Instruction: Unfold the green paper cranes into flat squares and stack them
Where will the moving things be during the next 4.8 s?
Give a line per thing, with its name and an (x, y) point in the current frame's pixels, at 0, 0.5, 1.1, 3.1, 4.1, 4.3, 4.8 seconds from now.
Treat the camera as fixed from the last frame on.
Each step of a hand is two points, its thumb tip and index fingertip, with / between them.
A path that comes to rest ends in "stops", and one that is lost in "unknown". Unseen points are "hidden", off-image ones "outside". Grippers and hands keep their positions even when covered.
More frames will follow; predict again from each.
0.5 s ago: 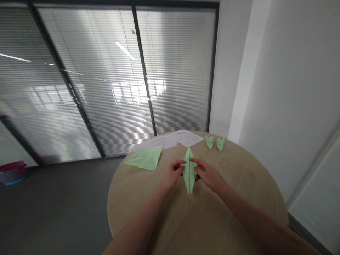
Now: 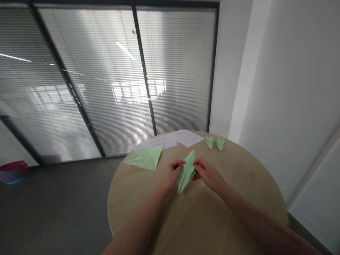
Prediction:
left hand: (183, 166)/(185, 164) (184, 165)/(186, 163) (185, 168)/(186, 161) (179, 166)/(180, 167) (176, 165)/(178, 159) (176, 165)/(177, 159) (183, 166)/(180, 160)
right hand: (192, 166)/(193, 167) (191, 168)/(193, 164) (197, 163)/(193, 160) (194, 163)/(192, 153) (195, 169)/(193, 153) (193, 169)/(191, 155) (194, 166)/(193, 164)

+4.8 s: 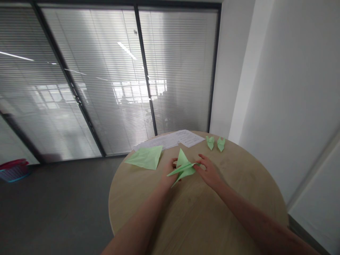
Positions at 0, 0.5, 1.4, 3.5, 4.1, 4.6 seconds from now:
green origami paper: (184, 167) (185, 163) (183, 158) (188, 174) stops
left hand: (184, 166)/(180, 160) (180, 163)/(177, 160) (173, 159)/(171, 155) unknown
right hand: (195, 166)/(194, 164) (199, 160)/(197, 162) (202, 160)/(199, 165) (200, 175)/(190, 169) (192, 174)/(193, 164) (196, 170)/(200, 162)

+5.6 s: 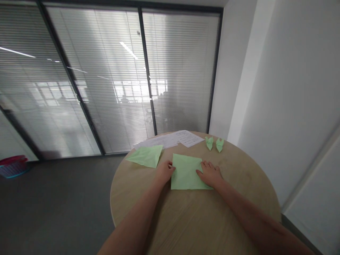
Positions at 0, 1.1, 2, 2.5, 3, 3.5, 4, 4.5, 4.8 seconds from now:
green origami paper: (190, 172) (192, 175) (191, 176) (192, 175) (190, 179) (190, 183) (188, 182) (195, 187) (196, 192)
left hand: (173, 168)/(173, 167) (184, 175)/(184, 170) (183, 171)/(175, 163) (180, 171)/(172, 162) (181, 173)/(180, 162) (186, 175)/(181, 165) (176, 168)/(176, 167) (178, 175)/(180, 175) (182, 172)/(180, 175)
right hand: (198, 170)/(202, 163) (199, 173)/(200, 166) (196, 168)/(200, 160) (202, 166)/(206, 161) (200, 168)/(201, 169) (200, 171)/(201, 174) (199, 168)/(199, 170) (197, 168)/(194, 166) (197, 170)/(195, 170)

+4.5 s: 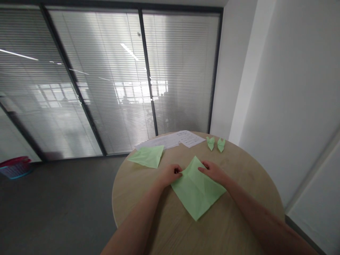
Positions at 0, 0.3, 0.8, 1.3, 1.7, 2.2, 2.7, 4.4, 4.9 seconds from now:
green origami paper: (197, 187) (197, 193) (198, 196) (201, 200) (202, 203) (202, 206) (203, 197) (201, 176) (157, 149)
left hand: (179, 175)/(181, 175) (183, 173)/(181, 176) (186, 175)/(182, 177) (188, 178)/(184, 180) (189, 180)/(185, 183) (190, 182)/(186, 184) (186, 178)/(181, 182) (184, 168)/(180, 166) (149, 149)/(152, 144)
right hand: (198, 168)/(195, 167) (199, 170)/(196, 170) (198, 167)/(196, 170) (198, 168)/(200, 173) (196, 171)/(198, 174) (196, 169)/(200, 174) (200, 164)/(202, 169) (212, 155)/(211, 156) (200, 164)/(203, 154)

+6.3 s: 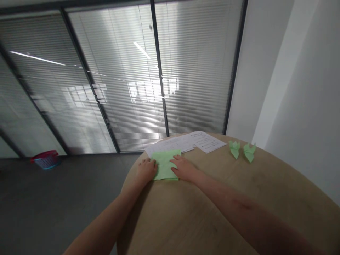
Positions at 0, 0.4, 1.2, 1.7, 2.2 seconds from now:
right hand: (172, 168)/(170, 161) (170, 163)/(174, 155) (172, 163)/(176, 155) (171, 174)/(176, 160) (197, 184)/(196, 170)

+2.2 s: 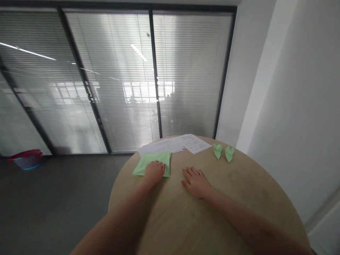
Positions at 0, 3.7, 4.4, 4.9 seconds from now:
green paper crane: (229, 154) hidden (201, 184) (202, 194)
left hand: (164, 164)/(162, 168) (193, 185)/(195, 184) (191, 171)/(192, 166) (197, 180)/(198, 180)

